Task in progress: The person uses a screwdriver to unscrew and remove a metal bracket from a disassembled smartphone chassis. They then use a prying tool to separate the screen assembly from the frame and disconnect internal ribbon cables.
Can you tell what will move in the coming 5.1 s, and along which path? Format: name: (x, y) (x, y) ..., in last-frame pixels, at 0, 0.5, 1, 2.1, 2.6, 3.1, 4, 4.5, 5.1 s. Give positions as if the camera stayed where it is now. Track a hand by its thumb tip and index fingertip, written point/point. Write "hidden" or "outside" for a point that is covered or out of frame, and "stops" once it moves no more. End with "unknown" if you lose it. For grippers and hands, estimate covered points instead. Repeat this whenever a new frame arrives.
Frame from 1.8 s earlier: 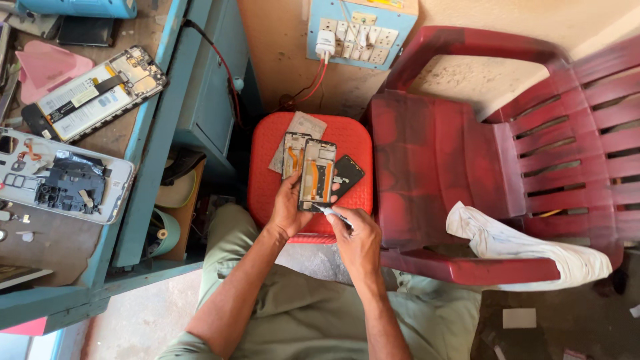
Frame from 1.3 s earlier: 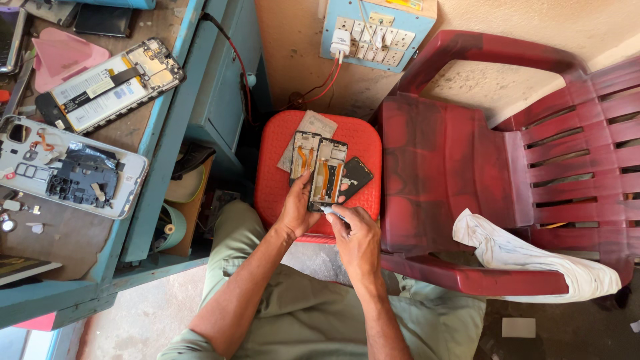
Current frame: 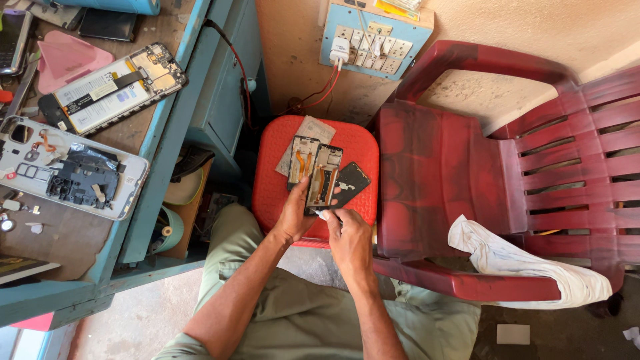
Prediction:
phone chassis with orange ribbon cables: (323, 180) (325, 179) (324, 180) (323, 182) (322, 181) (322, 181) (320, 184) (336, 186) (344, 179)
small white thin-tipped tool: (327, 216) (330, 215) (330, 215) (328, 216) (328, 217) (331, 216) (356, 223) (361, 225) (369, 223)
left hand: (304, 178)/(328, 176) (305, 179)/(331, 177) (306, 182)/(331, 178) (306, 185)/(331, 180) (306, 185)/(330, 179) (306, 185)/(330, 181) (311, 187)/(333, 179) (330, 209)/(334, 212) (334, 213)/(337, 221)
right hand: (324, 213)/(330, 208) (324, 212)/(333, 205) (326, 216)/(334, 205) (326, 209)/(334, 204) (325, 210)/(334, 205) (323, 214)/(333, 207) (356, 227)/(354, 213) (348, 214)/(344, 223) (359, 213)/(350, 220)

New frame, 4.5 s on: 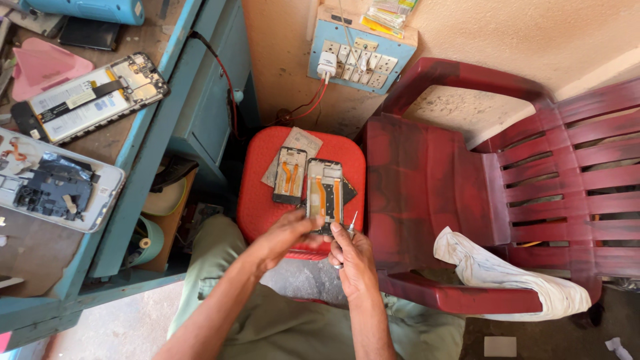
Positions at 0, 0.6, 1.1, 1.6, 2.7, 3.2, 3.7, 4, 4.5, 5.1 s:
phone chassis with orange ribbon cables: (324, 197) (331, 190) (336, 181) (334, 188) (329, 233) (327, 240) (285, 209) (294, 210) stops
small white thin-tipped tool: (348, 236) (356, 234) (360, 227) (364, 226) (376, 208) (370, 208) (355, 210) (352, 202) (346, 197) (343, 196)
left hand: (318, 220)/(322, 222) (321, 224)/(324, 232) (330, 218)/(334, 218) (311, 200)/(328, 224) (351, 215)/(352, 208) (329, 206)/(337, 211) (272, 178)/(275, 174) (289, 182)/(297, 186) stops
right hand: (335, 225)/(331, 234) (346, 224)/(338, 231) (347, 217)/(340, 218) (349, 215)/(346, 211) (357, 211)/(357, 207) (352, 211)/(349, 204) (352, 212)/(358, 201) (344, 199)/(350, 194) (338, 193)/(345, 189) (335, 191)/(341, 186)

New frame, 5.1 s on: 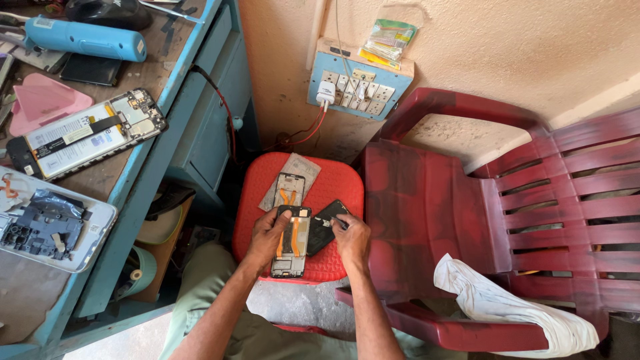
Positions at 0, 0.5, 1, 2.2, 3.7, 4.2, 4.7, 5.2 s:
phone chassis with orange ribbon cables: (291, 241) (290, 240) (290, 237) (304, 261) (300, 258) stops
small white thin-tipped tool: (341, 224) (340, 223) (343, 222) (327, 242) (328, 241) (329, 239) (328, 241) (324, 242)
left hand: (288, 213)/(295, 217) (288, 212)/(295, 215) (288, 209)/(295, 211) (308, 229)/(313, 227) (305, 229)/(301, 211) (304, 228)/(306, 221) stops
right hand: (333, 219)/(339, 214) (333, 218)/(340, 214) (335, 218)/(340, 214) (329, 241)/(328, 237) (322, 235)/(327, 228) (321, 234)/(327, 228) (319, 235)/(325, 229) (315, 235)/(319, 228)

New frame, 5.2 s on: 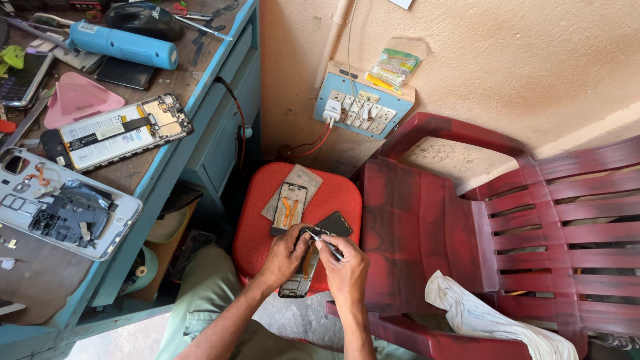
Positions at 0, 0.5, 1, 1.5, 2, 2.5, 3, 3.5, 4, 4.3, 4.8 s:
phone chassis with orange ribbon cables: (302, 264) (301, 264) (300, 261) (301, 257) (303, 255) (301, 259) (301, 269) (310, 268) (306, 254) (305, 251) (300, 255)
small white thin-tipped tool: (328, 248) (327, 248) (323, 249) (322, 249) (322, 248) (324, 254) (328, 254) (337, 259) (329, 251) (326, 249) (345, 246)
left hand: (307, 235)/(309, 228) (309, 236)/(310, 228) (308, 239)/(310, 230) (308, 241)/(310, 229) (307, 242)/(309, 229) (307, 246)/(308, 228) (315, 253)/(313, 234) (320, 255)/(317, 234) (314, 242)/(307, 235) (312, 241)/(307, 226) (298, 232)/(296, 228)
right hand: (320, 241)/(324, 235) (317, 243)/(322, 236) (315, 244)/(323, 238) (315, 245)/(325, 243) (319, 243)/(323, 242) (316, 247)/(322, 243) (323, 251)/(327, 250) (331, 253)/(335, 253) (321, 247)/(328, 246) (319, 246)/(325, 243) (338, 243)/(340, 239)

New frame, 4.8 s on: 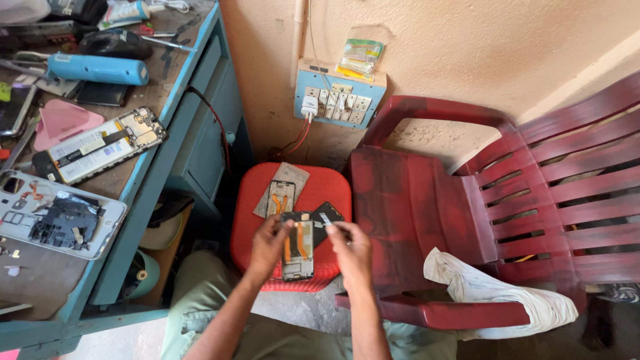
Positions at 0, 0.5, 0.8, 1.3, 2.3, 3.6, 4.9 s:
phone chassis with orange ribbon cables: (297, 246) (284, 242) (291, 255) (337, 254) (419, 285) (441, 265) (367, 231)
small white thin-tipped tool: (337, 231) (340, 250) (324, 263) (359, 268) (444, 306) hidden (386, 243)
left hand: (292, 223)/(291, 221) (270, 217)/(290, 217) (287, 225)/(296, 227) (305, 309)/(303, 307) outside/(322, 356) outside (276, 268)/(268, 258)
right hand: (330, 229)/(332, 225) (340, 248)/(337, 244) (310, 262)/(315, 257) (346, 262)/(343, 256) (433, 298)/(429, 284) (457, 269)/(452, 267) (374, 236)/(374, 236)

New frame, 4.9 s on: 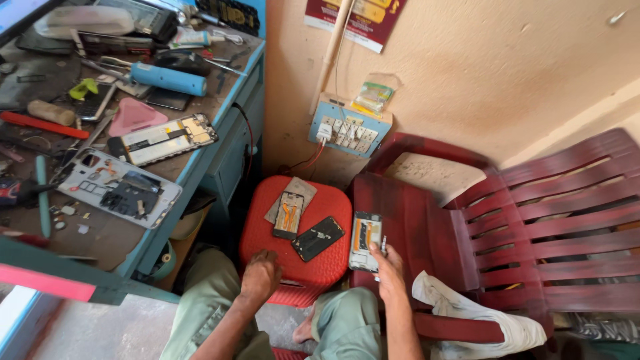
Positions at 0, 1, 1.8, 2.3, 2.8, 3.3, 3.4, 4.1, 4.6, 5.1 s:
phone chassis with orange ribbon cables: (366, 242) (385, 250) (358, 248) (302, 268) (273, 259) (271, 266) (270, 267) (267, 274) stops
small white thin-tipped tool: (382, 254) (399, 266) (369, 264) (321, 271) (368, 313) outside outside hidden hidden hidden
left hand: (281, 270)/(275, 260) (269, 274)/(266, 254) (272, 274)/(265, 254) (281, 274)/(290, 280) (263, 261)/(268, 267) (262, 266)/(265, 275) (260, 267)/(263, 275) (258, 275)/(261, 283) (261, 281)/(260, 290) (261, 277)/(259, 288)
right hand: (372, 246)/(372, 248) (393, 255)/(391, 256) (366, 255)/(362, 254) (306, 271)/(308, 266) (354, 314)/(352, 311) outside outside/(460, 353) (332, 312)/(343, 296) (357, 313)/(374, 297) (323, 314)/(333, 296)

